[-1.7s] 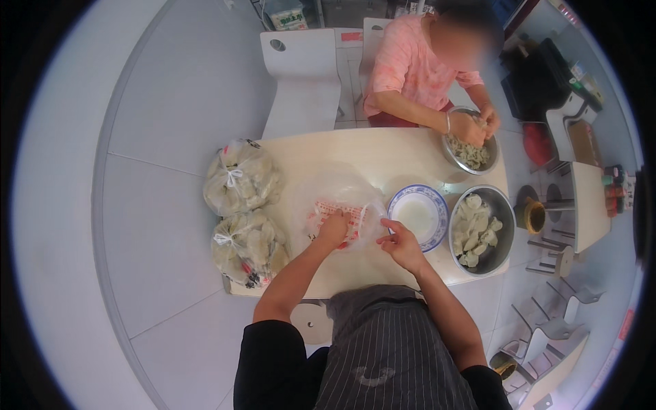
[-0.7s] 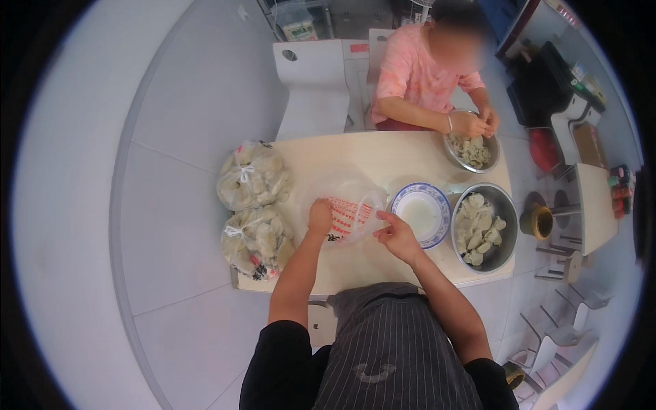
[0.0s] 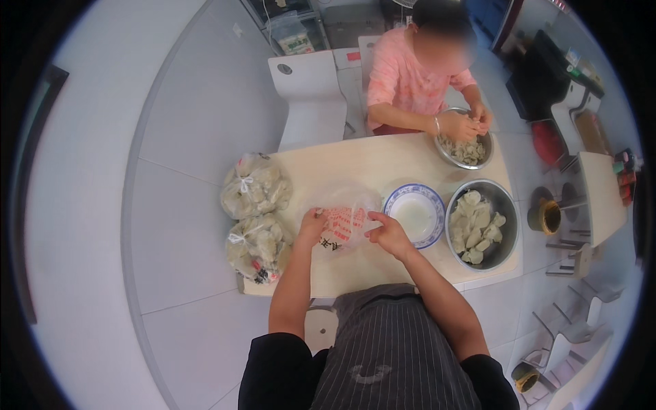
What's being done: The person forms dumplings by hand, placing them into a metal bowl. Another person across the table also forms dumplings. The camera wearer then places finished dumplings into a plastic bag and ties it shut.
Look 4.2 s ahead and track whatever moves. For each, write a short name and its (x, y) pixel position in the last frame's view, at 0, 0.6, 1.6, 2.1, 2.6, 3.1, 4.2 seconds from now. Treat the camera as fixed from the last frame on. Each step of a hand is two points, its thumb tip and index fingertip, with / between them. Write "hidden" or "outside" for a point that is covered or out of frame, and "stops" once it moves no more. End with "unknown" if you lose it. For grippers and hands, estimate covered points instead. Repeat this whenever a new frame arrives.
left hand: (327, 212)/(327, 212) (410, 236)/(413, 213) (413, 229)/(415, 228) (392, 218)/(392, 214) (383, 230)/(385, 225) (370, 245)/(372, 233) (371, 263)/(380, 260)
right hand: (374, 238)/(369, 216) (412, 208)/(395, 203) (407, 201)/(397, 205) (408, 190)/(393, 212) (403, 193)/(392, 210) (411, 194)/(402, 209) (398, 210)/(391, 210)

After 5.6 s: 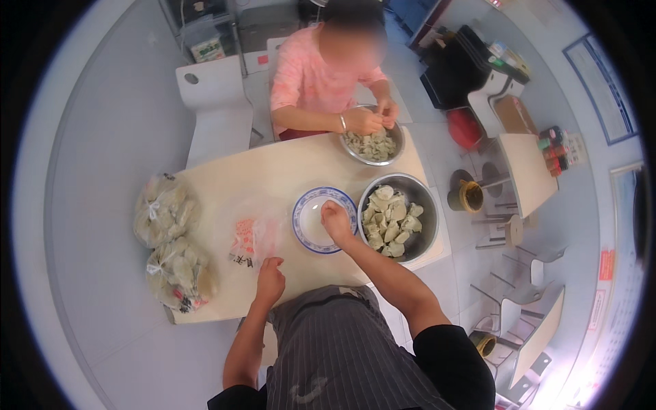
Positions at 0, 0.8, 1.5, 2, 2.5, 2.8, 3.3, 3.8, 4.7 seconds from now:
clear plastic bag with red print: (250, 234) (246, 232) (250, 233) (252, 230) (264, 220) (244, 243) (297, 234) (291, 235) (292, 221)
left hand: (276, 272)/(281, 260) (275, 267)/(278, 256) (219, 239)/(214, 237) (216, 240)/(215, 234) (249, 216)/(246, 194) (211, 211)/(219, 207) (258, 223)/(256, 219) (242, 223)/(235, 218) (243, 201)/(238, 194)
right hand: (329, 211)/(325, 214) (404, 215)/(401, 211) (269, 250)/(268, 228) (288, 211)/(293, 206) (256, 199)/(256, 198) (275, 221)/(264, 209) (356, 224)/(351, 212) (369, 224)/(364, 217) (355, 234)/(356, 228)

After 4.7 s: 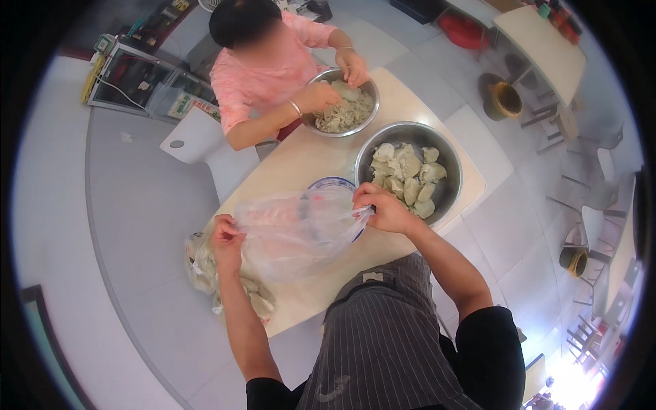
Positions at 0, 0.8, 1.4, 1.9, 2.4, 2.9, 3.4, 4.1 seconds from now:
left hand: (245, 235)/(234, 235) (253, 230)/(238, 232) (242, 227)/(238, 220) (243, 228)/(244, 222) (245, 223)/(239, 219) (256, 221)/(252, 224) (263, 225)/(260, 224) (247, 220)/(244, 220)
right hand: (362, 218)/(358, 212) (358, 230)/(353, 220) (356, 237)/(359, 231) (356, 239)/(359, 232) (354, 236)/(357, 228) (357, 237)/(356, 226) (354, 237)/(357, 226) (362, 227)/(359, 218)

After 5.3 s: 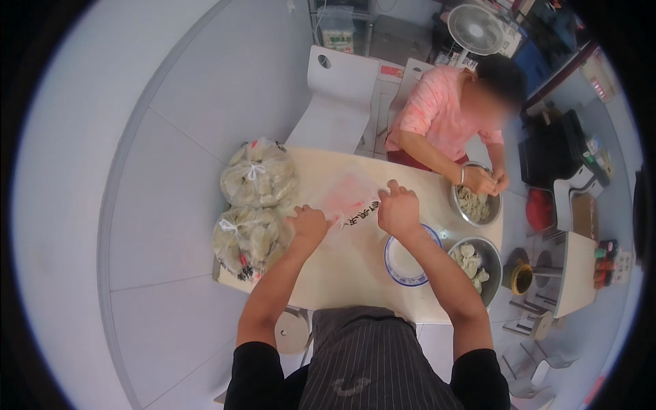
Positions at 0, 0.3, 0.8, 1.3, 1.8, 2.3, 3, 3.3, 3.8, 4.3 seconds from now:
knotted plastic bag of dumplings: (249, 242) (249, 242) (249, 242) (249, 242) (249, 242) (249, 242) (249, 242) (250, 245) (275, 259) (275, 254)
left hand: (326, 218)/(316, 217) (308, 212)/(315, 205) (327, 206)/(328, 203) (320, 218)/(327, 193) (320, 222)/(330, 197) (331, 199)/(335, 188) (249, 232)/(240, 235) (247, 230)/(240, 232) (285, 256)/(281, 253) (290, 256)/(287, 252)
right hand: (384, 206)/(382, 189) (390, 194)/(391, 174) (382, 203)/(376, 192) (381, 199)/(375, 185) (380, 206)/(379, 182) (378, 201)/(376, 178) (378, 208)/(374, 197) (347, 248)/(342, 240) (326, 262)/(321, 257) (302, 253)/(296, 247)

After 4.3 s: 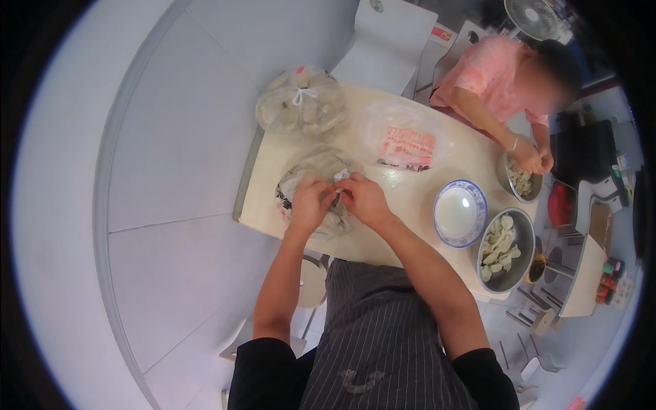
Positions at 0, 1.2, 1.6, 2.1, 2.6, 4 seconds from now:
left hand: (331, 196)/(329, 191) (322, 174)/(323, 172) (308, 172)/(310, 175) (322, 180)/(317, 177) (331, 190)/(330, 186) (328, 198)/(327, 194)
right hand: (345, 194)/(340, 186) (339, 188)/(338, 181) (330, 185)/(329, 177) (339, 189)/(338, 181) (343, 188)/(343, 183) (340, 188)/(342, 187)

